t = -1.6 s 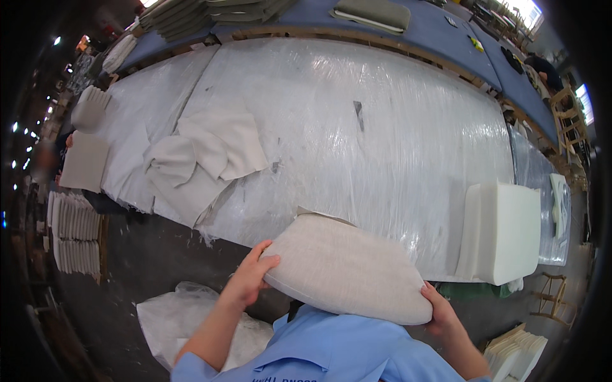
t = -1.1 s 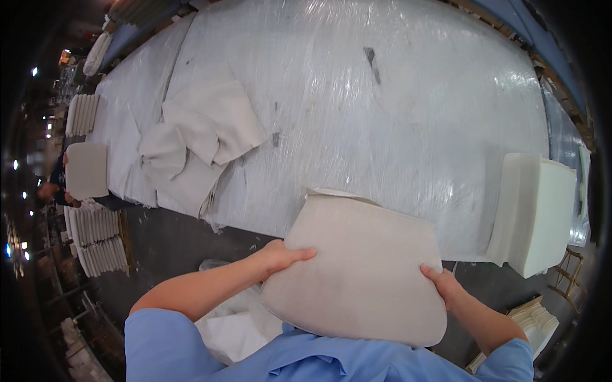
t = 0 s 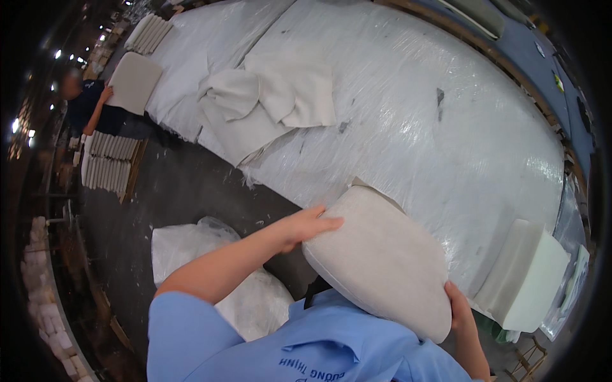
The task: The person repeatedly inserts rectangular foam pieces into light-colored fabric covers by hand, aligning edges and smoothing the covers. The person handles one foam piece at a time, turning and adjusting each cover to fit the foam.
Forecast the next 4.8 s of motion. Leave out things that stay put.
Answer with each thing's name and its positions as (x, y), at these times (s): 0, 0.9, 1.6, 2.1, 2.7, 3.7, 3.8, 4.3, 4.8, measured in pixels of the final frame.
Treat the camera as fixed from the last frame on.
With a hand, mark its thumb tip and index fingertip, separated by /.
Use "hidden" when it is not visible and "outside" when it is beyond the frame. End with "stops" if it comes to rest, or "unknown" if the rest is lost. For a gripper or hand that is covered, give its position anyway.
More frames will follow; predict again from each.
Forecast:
beige fabric-covered foam cushion: (381, 258) (382, 264) (369, 275) (407, 259) (442, 259) (429, 241) (427, 239) (392, 257) (376, 268)
left hand: (344, 221)/(334, 215) (358, 211)/(331, 219) (363, 193)/(344, 197) (321, 210)/(337, 209) (395, 253)/(416, 222) (352, 159)/(367, 169) (343, 157)/(361, 167) (353, 216)/(336, 218) (363, 210)/(339, 215)
right hand: (448, 281)/(437, 278) (435, 271)/(433, 287) (435, 247)/(430, 262) (468, 286)/(453, 278) (397, 257)/(419, 230) (496, 273)/(477, 260) (494, 271)/(476, 259) (444, 271)/(430, 281) (438, 252)/(428, 271)

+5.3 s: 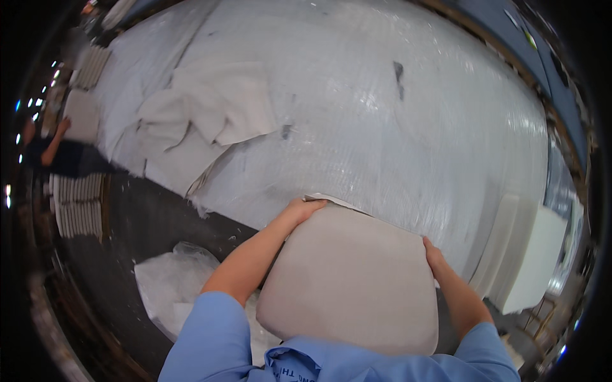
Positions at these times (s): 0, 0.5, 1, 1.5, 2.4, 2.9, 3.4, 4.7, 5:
beige fabric-covered foam cushion: (356, 277) (389, 276) (404, 289) (397, 266) (411, 256) (416, 262) (419, 267) (401, 311) (422, 279)
left hand: (326, 203)/(318, 206) (308, 274)/(321, 274) (347, 296)/(350, 282) (348, 290)/(350, 275) (355, 265)/(353, 259) (349, 263)/(355, 252) (351, 256)/(363, 251) (348, 277)/(359, 272) (349, 262)/(359, 260)
right hand: (424, 234)/(416, 247) (431, 226)/(425, 240) (436, 214)/(437, 196) (333, 258)/(336, 250) (338, 268)/(342, 256) (340, 259)/(343, 255) (343, 259)/(343, 255) (314, 270)/(318, 262) (349, 251)/(347, 241)

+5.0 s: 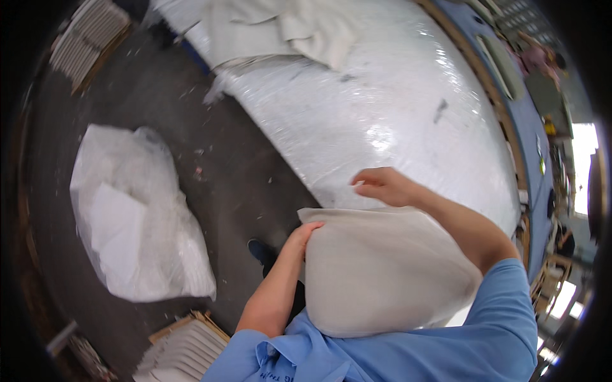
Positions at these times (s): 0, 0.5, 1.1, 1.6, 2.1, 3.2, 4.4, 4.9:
beige fabric-covered foam cushion: (382, 269) (401, 267) (413, 241) (420, 269) (393, 240) (358, 238) (319, 183) (334, 185)
left hand: (324, 220)/(330, 225) (317, 226)/(326, 227) (367, 111)/(377, 127) (405, 247)/(450, 228) (413, 257)/(446, 251) (371, 272)/(393, 289) (329, 256)/(333, 247) (336, 254)/(339, 247)
right hand: (360, 191)/(356, 185) (491, 254)/(470, 251) (445, 301)/(438, 282) (380, 281)/(378, 278) (363, 242)/(357, 241) (321, 241)/(324, 237) (315, 239)/(314, 224) (318, 239)/(316, 226)

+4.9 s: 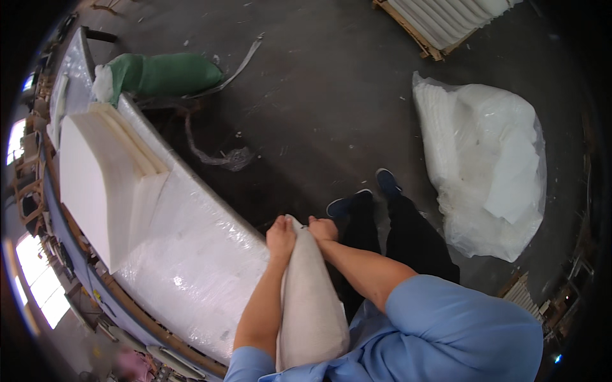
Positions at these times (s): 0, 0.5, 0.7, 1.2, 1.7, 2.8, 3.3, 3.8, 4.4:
beige fabric-covered foam cushion: (311, 301) (336, 302) (320, 298) (299, 299) (293, 317) (306, 314) (289, 315) (300, 319) (320, 324)
left hand: (288, 216)/(287, 221) (301, 216)/(298, 223) (301, 216)/(297, 222) (297, 212)/(294, 219) (297, 227)/(292, 232) (301, 226)/(295, 228) (298, 236)/(301, 239) (277, 324)/(264, 312) (323, 373)/(318, 362)
right hand: (310, 216)/(313, 224) (315, 222)/(319, 229) (314, 221)/(318, 227) (315, 221)/(316, 226) (310, 236)/(310, 246) (316, 219)/(316, 229) (301, 231)/(303, 236) (300, 240)/(310, 238) (324, 314)/(312, 263)

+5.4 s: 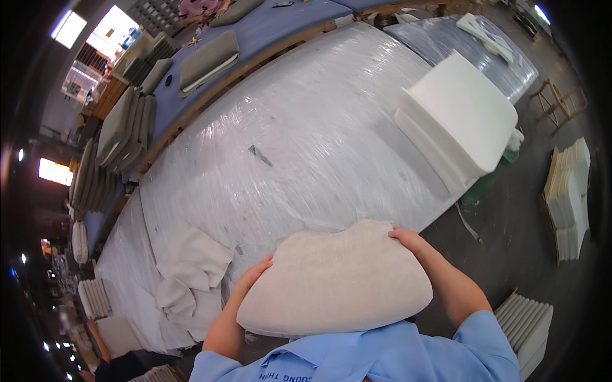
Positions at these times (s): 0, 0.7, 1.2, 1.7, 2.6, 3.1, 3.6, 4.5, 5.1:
beige fabric-covered foam cushion: (337, 282) (339, 284) (359, 284) (348, 277) (349, 275) (351, 286) (350, 285) (352, 285) (352, 279)
left hand: (278, 260)/(280, 253) (287, 275)/(285, 269) (332, 243)/(327, 235) (329, 230)/(325, 232) (321, 241)/(314, 242) (319, 236)/(314, 243) (314, 241)/(307, 248) (311, 238)/(304, 243) (303, 254)/(300, 245)
right hand: (390, 233)/(385, 234) (341, 227)/(340, 222) (338, 238)/(341, 232) (339, 227)/(344, 226) (350, 227)/(356, 223) (350, 218)/(355, 220) (355, 217)/(361, 214) (356, 205)/(365, 208) (352, 210)/(356, 209)

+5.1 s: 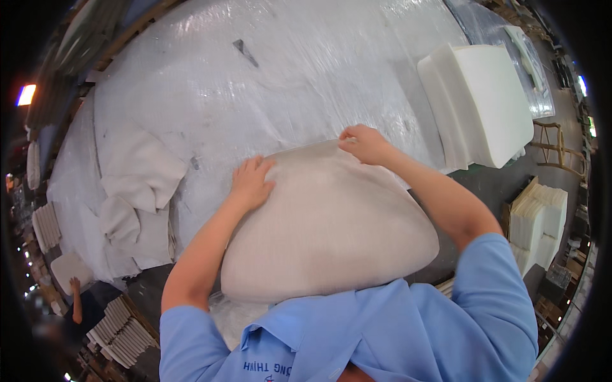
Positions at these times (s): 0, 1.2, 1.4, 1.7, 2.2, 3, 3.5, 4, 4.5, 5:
beige fabric-covered foam cushion: (327, 224) (318, 216) (326, 207) (325, 194) (288, 202) (263, 223) (323, 183) (318, 198) (325, 241) (341, 237)
left hand: (274, 181)/(271, 169) (216, 229)/(248, 223) (220, 212)/(250, 208) (223, 215)/(238, 201) (218, 215)/(227, 188) (200, 251)/(208, 237) (262, 205)/(266, 122) (253, 256)/(230, 220) (280, 305)/(273, 266) (295, 207)/(289, 198)
right hand: (346, 144)/(349, 144) (391, 179)/(384, 188) (375, 172)/(373, 175) (369, 162)/(366, 163) (345, 179)/(322, 173) (208, 265)/(200, 235) (318, 221)/(345, 173) (417, 150)/(397, 147) (427, 195)/(417, 200) (343, 177)/(338, 167)

